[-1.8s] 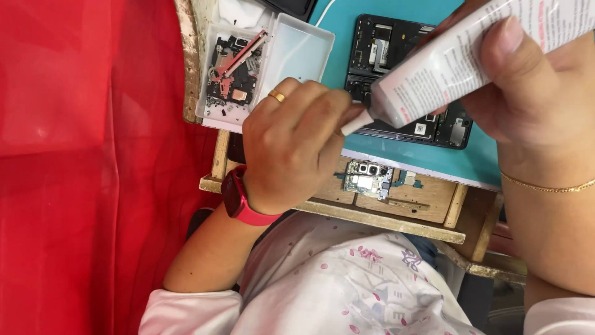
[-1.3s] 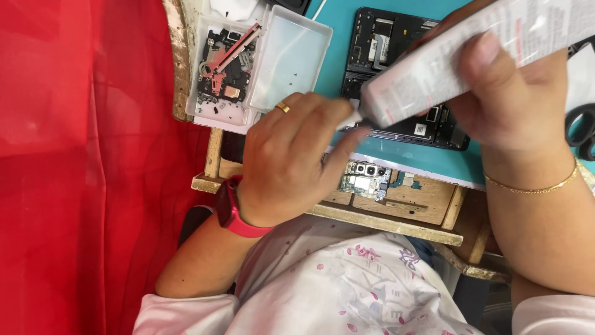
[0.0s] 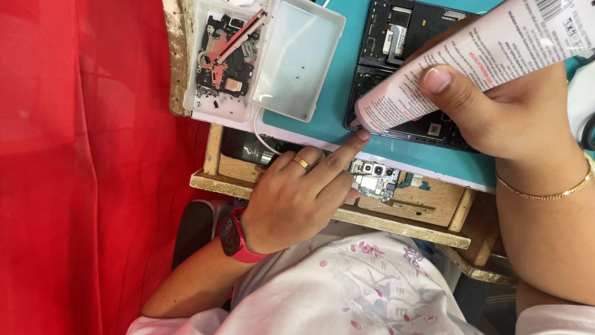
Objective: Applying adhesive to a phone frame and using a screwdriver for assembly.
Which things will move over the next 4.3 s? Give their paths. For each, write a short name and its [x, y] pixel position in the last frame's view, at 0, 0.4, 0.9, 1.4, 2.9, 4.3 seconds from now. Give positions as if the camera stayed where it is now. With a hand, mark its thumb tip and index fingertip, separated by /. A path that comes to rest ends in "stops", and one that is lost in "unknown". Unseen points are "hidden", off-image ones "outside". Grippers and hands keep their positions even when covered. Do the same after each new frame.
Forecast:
white adhesive tube: [479, 58] [479, 55] [479, 53] [480, 53] [486, 34] [497, 34]
right hand: [423, 71]/[408, 82] [433, 64]/[434, 76] [438, 58]/[447, 76] [438, 57]/[445, 74] [459, 16]/[472, 34] [465, 6]/[473, 35]

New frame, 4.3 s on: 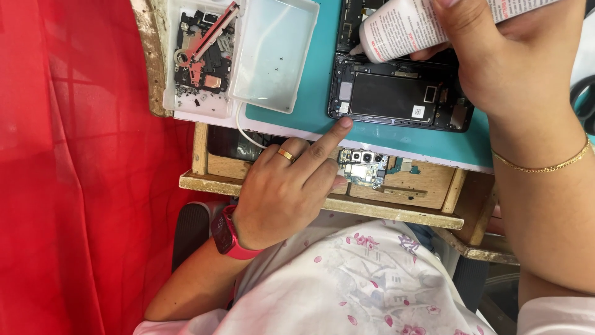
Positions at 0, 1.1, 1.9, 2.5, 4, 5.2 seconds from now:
white adhesive tube: [470, 11] [534, 33] [571, 42] [588, 48] [581, 65] [594, 100]
left hand: [345, 165]/[316, 180] [345, 167]/[318, 176] [340, 166]/[323, 172] [341, 166]/[327, 166] [336, 163]/[319, 176] [338, 165]/[321, 174]
right hand: outside/[446, 14] [509, 11]/[516, 38] [551, 19]/[540, 48] [583, 22]/[578, 26] outside/[587, 54] outside/[587, 69]

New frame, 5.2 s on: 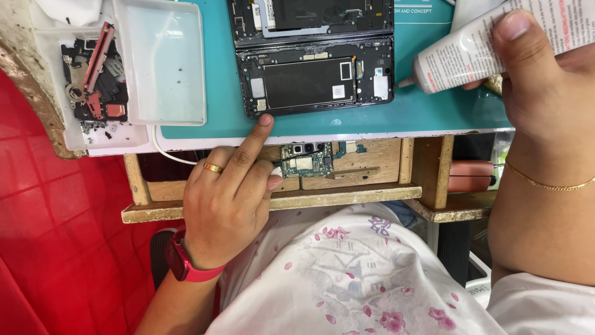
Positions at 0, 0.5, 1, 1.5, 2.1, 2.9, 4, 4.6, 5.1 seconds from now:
white adhesive tube: [511, 39] [505, 47] [439, 52] [383, 48] [385, 52] [358, 45] [370, 48] [367, 48] [377, 51]
small white tube cap: [276, 172] [277, 172] [261, 171] stops
left hand: [274, 165]/[262, 177] [275, 165]/[262, 177] [253, 172]/[250, 178] [251, 171]/[245, 182] [253, 171]/[246, 181] [252, 172]/[244, 184] [252, 168]/[243, 184] stops
right hand: [507, 20]/[500, 8] [484, 28]/[471, 60] [416, 39]/[412, 78] [358, 38]/[365, 79] [362, 41]/[368, 64] [324, 36]/[354, 60] [338, 37]/[350, 71] [338, 41]/[368, 51] [345, 37]/[352, 75]

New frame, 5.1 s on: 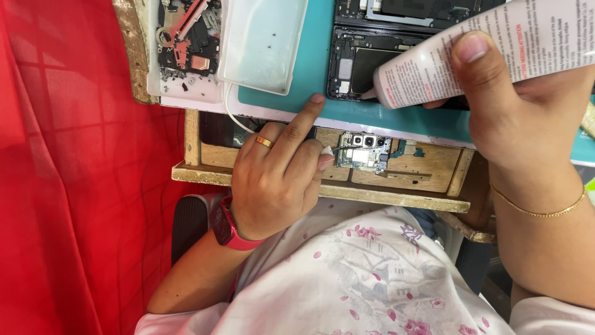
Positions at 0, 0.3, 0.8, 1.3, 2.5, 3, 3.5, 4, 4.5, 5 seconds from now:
white adhesive tube: [491, 52] [493, 52] [513, 56] [517, 57] [560, 64] [583, 75] [588, 90] [551, 52] outside outside
right hand: [464, 32]/[449, 73] [466, 30]/[450, 74] [493, 34]/[463, 82] [499, 35]/[472, 83] [535, 41]/[522, 72] [574, 55]/[559, 70] outside/[580, 76] unknown

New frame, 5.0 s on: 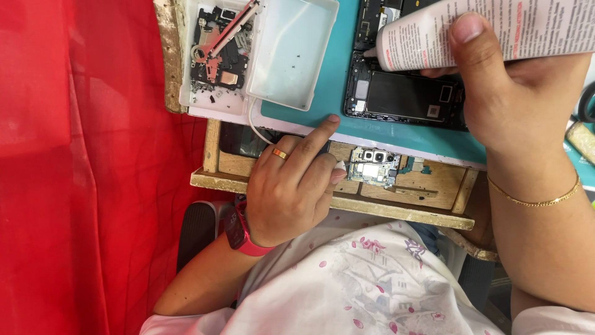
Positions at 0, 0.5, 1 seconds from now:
white adhesive tube: [488, 30] [548, 18] [476, 8]
right hand: [458, 15]/[463, 42] outside outside

